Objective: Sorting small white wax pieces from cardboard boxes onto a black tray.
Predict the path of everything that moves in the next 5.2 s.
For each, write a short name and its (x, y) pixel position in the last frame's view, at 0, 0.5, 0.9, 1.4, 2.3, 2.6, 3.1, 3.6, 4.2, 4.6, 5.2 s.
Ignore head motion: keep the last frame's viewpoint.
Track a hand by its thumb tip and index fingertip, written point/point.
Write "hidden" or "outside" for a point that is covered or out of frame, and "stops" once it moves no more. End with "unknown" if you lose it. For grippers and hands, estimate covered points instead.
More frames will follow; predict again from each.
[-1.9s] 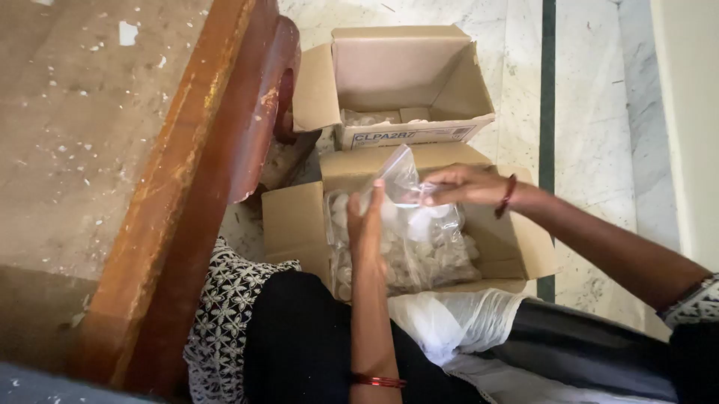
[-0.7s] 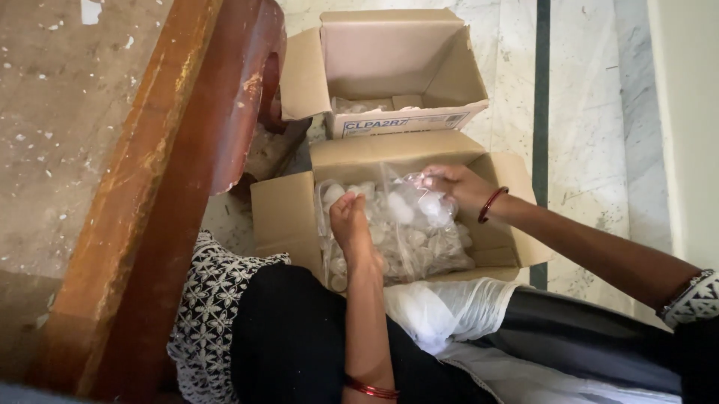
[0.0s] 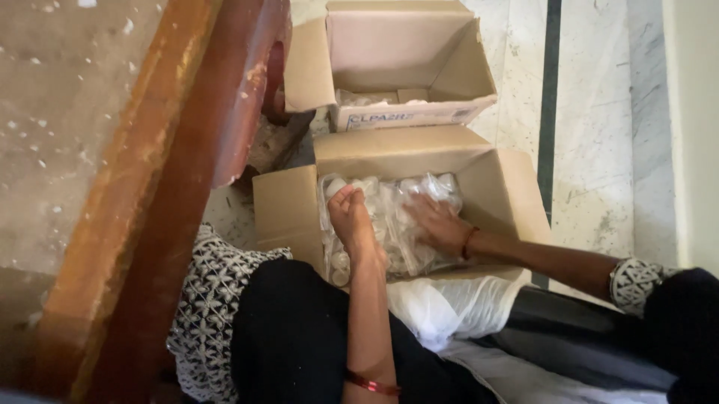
clear zip bag of wax pieces: hidden hidden hidden (391, 214) (401, 208) (405, 205) (422, 188) stops
left hand: (357, 191)/(350, 187) (316, 213)/(307, 213) (324, 211)/(326, 206) (387, 187)/(384, 183) (347, 212)/(347, 197) (335, 211)/(334, 199) (333, 203)/(332, 193) (368, 212)/(348, 199) (366, 230)/(353, 186) (372, 255)/(354, 202) (368, 238)/(372, 186)
right hand: (416, 248)/(404, 210) (400, 262)/(371, 235) (367, 220)/(359, 180) (418, 214)/(395, 186) (422, 185)/(412, 171) (409, 202)/(421, 184) (386, 265)/(361, 232) (429, 180)/(424, 149) (450, 160)/(444, 128) (414, 267)/(393, 233) (439, 191)/(442, 175)

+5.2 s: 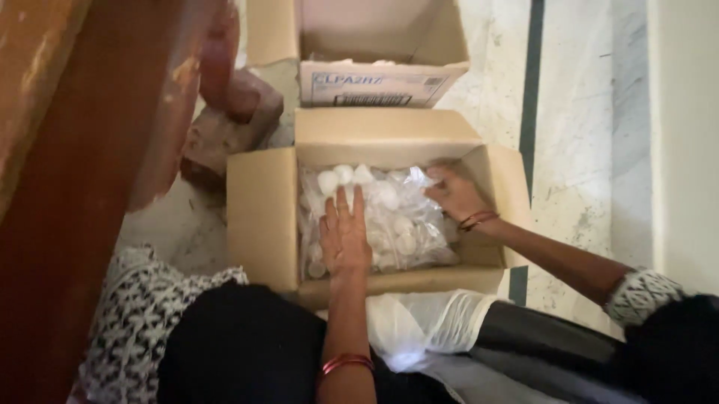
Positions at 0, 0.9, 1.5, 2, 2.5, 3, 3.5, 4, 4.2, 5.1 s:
clear zip bag of wax pieces: (404, 191) (404, 196) (407, 193) (400, 194) (401, 193) (409, 208) (407, 186) (404, 195) (401, 187) (401, 187)
left hand: (352, 241)/(355, 187) (386, 236)/(380, 200) (374, 221)/(393, 194) (369, 238)/(375, 205) (384, 218)/(371, 225) (390, 204)/(391, 196) (377, 199)/(373, 187) (385, 229)/(399, 189) (363, 231)/(368, 206) (401, 237)/(410, 210)
right hand: (426, 191)/(429, 174) (425, 209)/(413, 202) (455, 194)/(427, 180) (414, 202)/(410, 184) (410, 200)/(417, 178) (440, 201)/(429, 175) (443, 177)/(436, 163) (425, 203)/(419, 168) (417, 215)/(417, 179) (444, 207)/(437, 206)

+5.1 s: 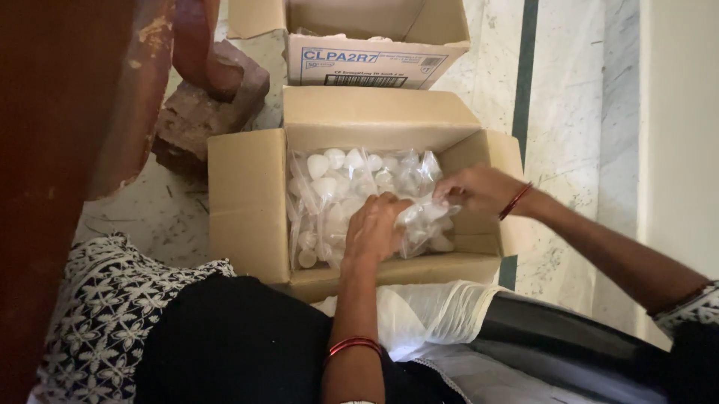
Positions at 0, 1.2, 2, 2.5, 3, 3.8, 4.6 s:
clear zip bag of wax pieces: (422, 220) (410, 200) (417, 183) (424, 173) (419, 174) (417, 184) (413, 176)
left hand: (401, 230)/(411, 203) (382, 241)/(387, 235) (417, 197)/(414, 179) (407, 178)/(403, 166) (410, 180)/(402, 173) (382, 168)/(392, 163) (385, 182)/(383, 178)
right hand: (446, 201)/(438, 200) (431, 186)/(412, 174) (424, 175)/(413, 151) (447, 176)/(445, 147) (458, 182)/(454, 162) (452, 170)/(458, 161) (473, 155)/(484, 139)

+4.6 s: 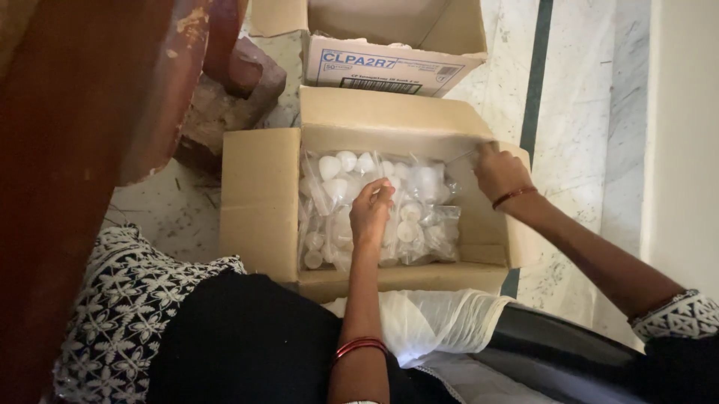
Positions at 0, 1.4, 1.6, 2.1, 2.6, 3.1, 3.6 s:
clear zip bag of wax pieces: (418, 182) (395, 173) (401, 176) (374, 174) stops
left hand: (390, 186)/(388, 182) (371, 171)/(375, 169) (360, 166)/(364, 171) (352, 189)/(339, 180) (343, 200)/(323, 177) (332, 189)/(325, 173) (335, 146)/(334, 135)
right hand: (478, 163)/(490, 148) (422, 152)/(400, 160) (420, 172)/(406, 160) (402, 151)/(402, 150) (394, 191)/(399, 170) (384, 245)/(372, 217) (382, 254)/(360, 238)

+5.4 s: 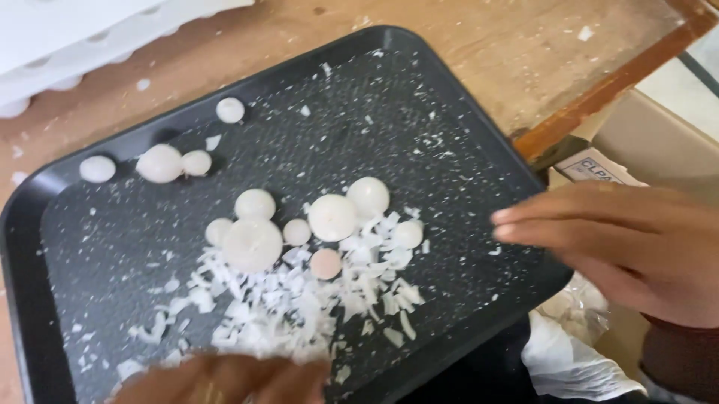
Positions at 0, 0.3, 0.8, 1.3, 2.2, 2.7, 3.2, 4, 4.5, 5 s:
small white wax ball: (408, 233) (377, 265) (340, 178) stops
large white wax cone: (333, 217) (333, 217) (333, 217) (333, 217) (333, 217) (333, 217) (333, 217) (315, 211) (256, 152) (215, 173)
rounded white wax piece: (367, 198) (367, 198) (367, 198) (367, 198) (367, 198) (367, 198) (367, 198) (346, 202) (328, 204) (328, 204)
left hand: (294, 389)/(307, 349) (280, 327)/(300, 299) (296, 315)/(314, 306) (328, 330)/(307, 291) (343, 333)/(328, 322) (349, 335)/(329, 296) (351, 292)/(333, 292) (324, 269)/(311, 260) (286, 238)/(288, 228) (350, 294)/(320, 263)
right hand: (558, 250)/(514, 224) (403, 285)/(372, 267) (374, 320)/(339, 327) (349, 285)/(341, 272) (391, 327)/(375, 305) (391, 275)/(380, 264) (381, 279)/(377, 270) (382, 254)/(367, 241) (360, 285)/(327, 285) (369, 250)/(362, 239)

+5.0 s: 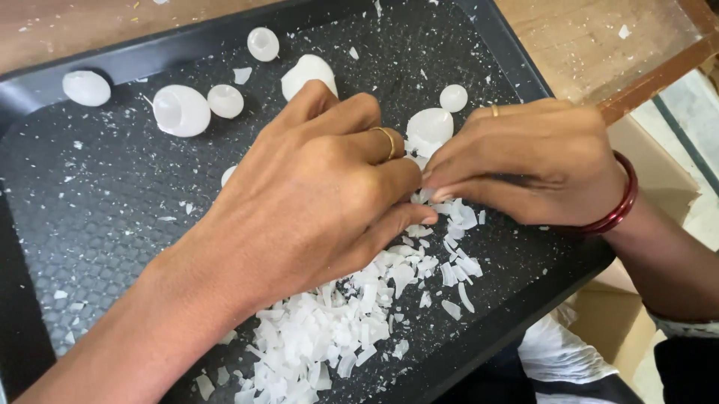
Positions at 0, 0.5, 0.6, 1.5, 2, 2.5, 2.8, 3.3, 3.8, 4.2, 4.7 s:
large white wax cone: (309, 79) (309, 79) (309, 79) (309, 79) (309, 79) (309, 79) (309, 79) (309, 79) (319, 90) (378, 122) (351, 105)
rounded white wax piece: (429, 128) (429, 128) (429, 128) (429, 128) (426, 129) (382, 158) (423, 130) (430, 132) (424, 133) (420, 134) (414, 135)
large round hollow wax piece: hidden hidden hidden hidden hidden (306, 187) (295, 182) (296, 212) (285, 196) (285, 196) (299, 190)
small pinkish wax cone: hidden hidden hidden hidden (355, 156) hidden hidden hidden (359, 171) stops
left hand: (428, 227)/(394, 196) (406, 213)/(407, 199) (386, 202)/(409, 183) (377, 176)/(377, 174) (340, 136)/(345, 119) (324, 196)/(306, 145) (304, 198)/(306, 144) (276, 198)/(288, 172) (232, 300)/(231, 268) (251, 275)/(249, 225) (289, 214)/(281, 180)
right hand: (443, 188)/(440, 175) (445, 190)/(440, 176) (452, 187)/(437, 169) (460, 160)/(450, 148) (452, 179)/(420, 174) (400, 179)/(362, 160) (433, 152)/(404, 132) (427, 160)/(407, 113) (346, 129)/(315, 68) (396, 122)/(356, 106) (393, 151)/(358, 106)

